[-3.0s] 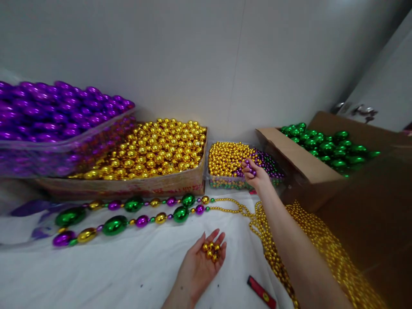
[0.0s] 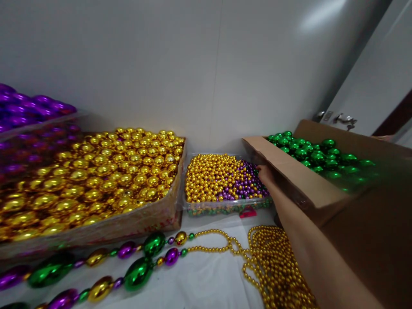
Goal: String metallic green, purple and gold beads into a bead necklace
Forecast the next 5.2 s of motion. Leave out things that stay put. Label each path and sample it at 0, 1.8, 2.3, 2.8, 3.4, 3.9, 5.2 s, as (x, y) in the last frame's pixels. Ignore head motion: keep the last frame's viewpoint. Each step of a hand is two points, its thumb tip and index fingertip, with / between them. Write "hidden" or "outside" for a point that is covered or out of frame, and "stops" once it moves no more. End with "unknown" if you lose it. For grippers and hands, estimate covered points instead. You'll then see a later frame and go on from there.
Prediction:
handful of small green beads: hidden hidden (263, 169) (247, 228) (246, 295) (243, 287) outside
right hand: (253, 169)/(255, 168) (250, 167)/(249, 168) (261, 161)/(255, 161) (251, 214)/(246, 206) (245, 254)/(239, 252) (244, 253)/(236, 249) outside

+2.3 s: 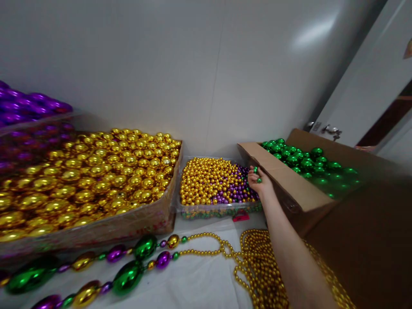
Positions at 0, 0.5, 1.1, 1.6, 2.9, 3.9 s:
handful of small green beads: (257, 174) (240, 230) (237, 293) (235, 286) outside outside
right hand: (256, 166)/(250, 167) (244, 217)/(239, 209) (238, 255)/(232, 252) (237, 254)/(229, 250) outside outside

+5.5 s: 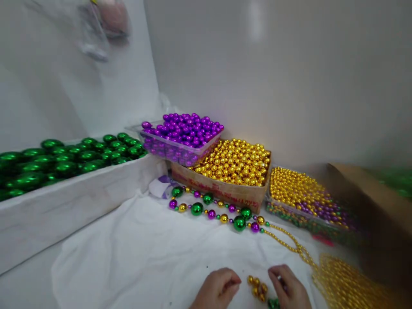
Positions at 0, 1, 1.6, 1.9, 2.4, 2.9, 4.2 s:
handful of large gold beads: hidden hidden (259, 166) (271, 189) (283, 207) (297, 235) (289, 276)
handful of large gold beads: hidden hidden hidden hidden hidden (252, 182) (275, 261)
left hand: (238, 286)/(242, 288) (229, 201)/(232, 204) (236, 187)/(239, 189) (250, 181)/(248, 180) (249, 188)/(252, 190) (263, 181)/(263, 176) (284, 262)/(285, 261)
right hand: (268, 262)/(266, 268) (242, 177)/(244, 176) (254, 160)/(254, 159) (272, 180)/(268, 176) (281, 213)/(282, 196) (295, 239)/(293, 218) (289, 289)/(283, 253)

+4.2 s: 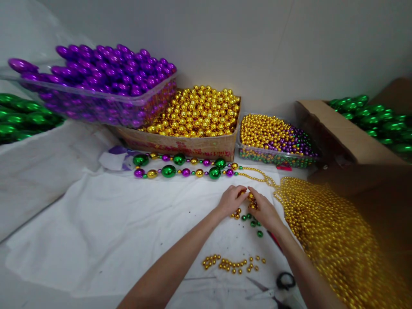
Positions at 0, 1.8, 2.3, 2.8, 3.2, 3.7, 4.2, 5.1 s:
handful of large gold beads: (241, 195) hidden hidden hidden hidden hidden hidden (231, 207)
handful of large purple beads: hidden hidden hidden hidden hidden (24, 59) (74, 130) (233, 220)
handful of large purple beads: hidden hidden hidden hidden hidden hidden (149, 114) (245, 222)
left hand: (247, 193)/(249, 192) (75, 85)/(52, 70) (97, 92)/(88, 81) (86, 88)/(81, 80) (95, 90)/(97, 87) (5, 20)/(58, 55) (60, 99)/(104, 117) (237, 228)/(237, 211)

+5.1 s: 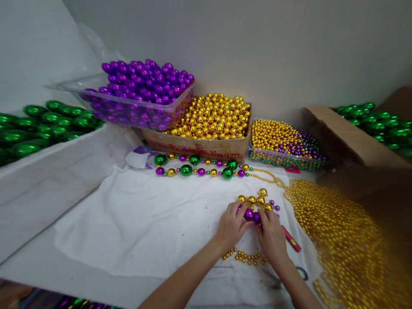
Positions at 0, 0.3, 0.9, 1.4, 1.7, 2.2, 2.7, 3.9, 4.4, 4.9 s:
pair of large green beads: hidden hidden hidden hidden hidden hidden hidden hidden outside (8, 142)
pair of large green beads: hidden hidden hidden hidden hidden hidden hidden (71, 138) (64, 135) (58, 132)
left hand: (251, 221)/(251, 206) (251, 218)/(250, 201) (250, 216)/(249, 199) (188, 201)/(185, 186) outside outside outside outside outside/(1, 122) outside/(17, 114)

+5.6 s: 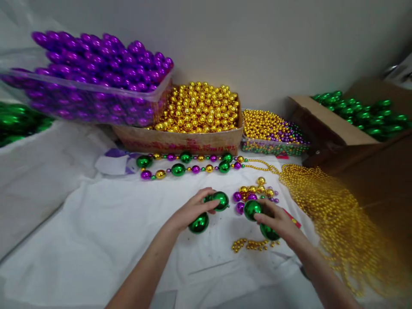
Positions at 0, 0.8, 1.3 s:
pair of large green beads: (209, 212) (229, 191) (229, 195)
pair of large green beads: (261, 220) (253, 181) (253, 181)
left hand: (220, 201)/(220, 194) (242, 195)/(230, 188) (244, 201)/(231, 188)
right hand: (255, 216)/(253, 206) (265, 184)/(261, 176) (250, 261)/(245, 264)

